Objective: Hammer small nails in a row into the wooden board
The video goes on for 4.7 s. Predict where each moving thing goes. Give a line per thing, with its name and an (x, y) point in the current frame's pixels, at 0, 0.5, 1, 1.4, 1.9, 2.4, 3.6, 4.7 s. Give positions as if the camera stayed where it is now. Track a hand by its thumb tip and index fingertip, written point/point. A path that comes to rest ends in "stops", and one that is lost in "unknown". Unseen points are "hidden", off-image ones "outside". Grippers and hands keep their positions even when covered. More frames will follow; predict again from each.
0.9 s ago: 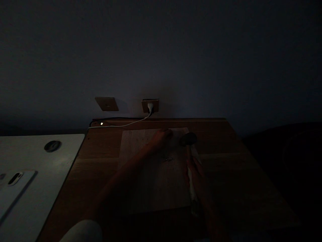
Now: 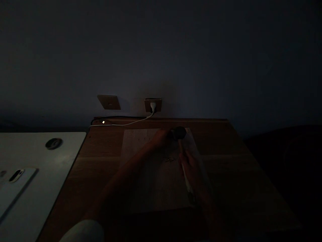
mallet with black head and white grip: (183, 156) (186, 159) (189, 162) (188, 161) (185, 159) (176, 156) (180, 160) (169, 156)
left hand: (171, 139)/(176, 130) (165, 148)/(171, 145) (167, 148)/(170, 147) (164, 138)/(168, 136) (166, 139)/(169, 138) (164, 139)/(168, 129) (159, 138)/(163, 136) (158, 139)/(162, 130)
right hand: (179, 153)/(179, 157) (183, 155)/(183, 159) (186, 158)/(185, 161) (185, 157)/(184, 163) (180, 155)/(180, 160) (172, 153)/(172, 156) (177, 158)/(177, 161) (164, 153)/(166, 155)

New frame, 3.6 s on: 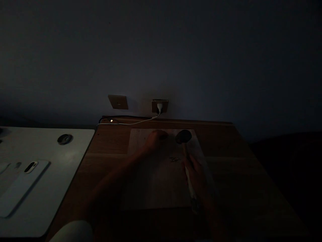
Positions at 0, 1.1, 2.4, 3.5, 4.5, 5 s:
mallet with black head and white grip: (186, 160) (175, 156) (178, 162) (180, 162) (180, 162) (184, 163)
smartphone with pale back: (24, 186) (24, 186) (21, 188) (65, 170) (70, 170) (40, 175)
left hand: (164, 138)/(168, 136) (163, 139)/(167, 131) (44, 177)/(30, 174) (54, 167)/(77, 159) (53, 170)/(83, 156) (58, 169)/(40, 161)
right hand: (183, 158)/(182, 161) (170, 153)/(171, 155) (173, 158)/(174, 159) (175, 158)/(176, 160) (174, 158)/(176, 160) (179, 160)/(180, 164)

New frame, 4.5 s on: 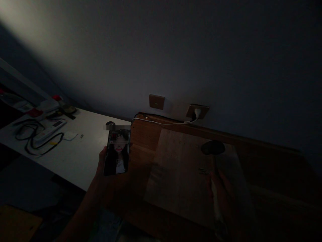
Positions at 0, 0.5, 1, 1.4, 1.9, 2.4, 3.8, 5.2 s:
mallet with black head and white grip: (214, 177) (218, 179) (227, 189) (229, 194) (227, 195) hidden (202, 166) hidden
smartphone with pale back: (118, 151) (96, 147) (94, 146) stops
left hand: (107, 146)/(124, 142) (105, 146)/(96, 136) unknown
right hand: (209, 170)/(208, 172) (214, 174)/(212, 178) (223, 181)/(219, 185) (227, 187)/(224, 188) (227, 187)/(223, 186) unknown

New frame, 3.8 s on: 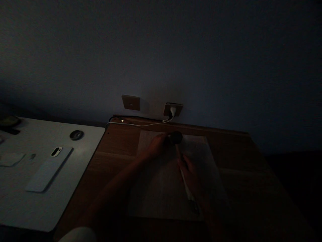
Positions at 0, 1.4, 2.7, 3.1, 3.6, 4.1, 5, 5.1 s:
mallet with black head and white grip: (181, 163) hidden (195, 173) (190, 169) (177, 163) (173, 162) (198, 172) (200, 174)
left hand: (166, 143)/(172, 134) (184, 169)/(186, 167) (162, 144)/(167, 145) (163, 143)/(168, 142) (162, 143)/(168, 136) (163, 142)/(167, 136) (181, 166)/(184, 162) (187, 172)/(188, 168)

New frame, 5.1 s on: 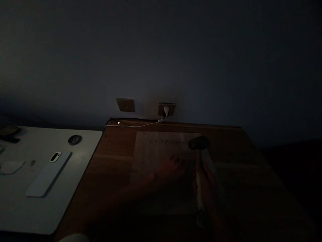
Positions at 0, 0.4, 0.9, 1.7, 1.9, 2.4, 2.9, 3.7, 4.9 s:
mallet with black head and white grip: (195, 169) (203, 176) (194, 175) (185, 171) (178, 167) (167, 159) (178, 162) (191, 170) (164, 160)
left hand: (183, 168)/(184, 165) (178, 163)/(183, 163) (152, 143)/(155, 146) (155, 141)/(160, 140) (155, 141)/(159, 137) (153, 142)/(157, 134) (160, 146)/(162, 140) (153, 143)/(156, 143) (149, 143)/(152, 136)

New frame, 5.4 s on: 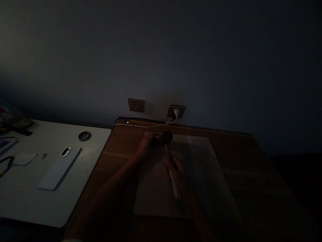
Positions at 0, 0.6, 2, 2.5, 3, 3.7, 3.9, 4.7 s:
mallet with black head and white grip: (171, 163) (182, 179) (166, 184) stops
thin pale wooden board: (181, 174) (182, 176) (243, 181) (171, 179) (165, 178) stops
left hand: (155, 144)/(159, 136) (151, 145)/(152, 138) (214, 206)/(219, 191) (119, 195)/(130, 181) (144, 145)/(146, 144) (141, 139)/(141, 141) (143, 140)/(144, 144) (149, 142)/(148, 143)
right hand: (165, 159)/(165, 159) (184, 180)/(181, 182) unknown

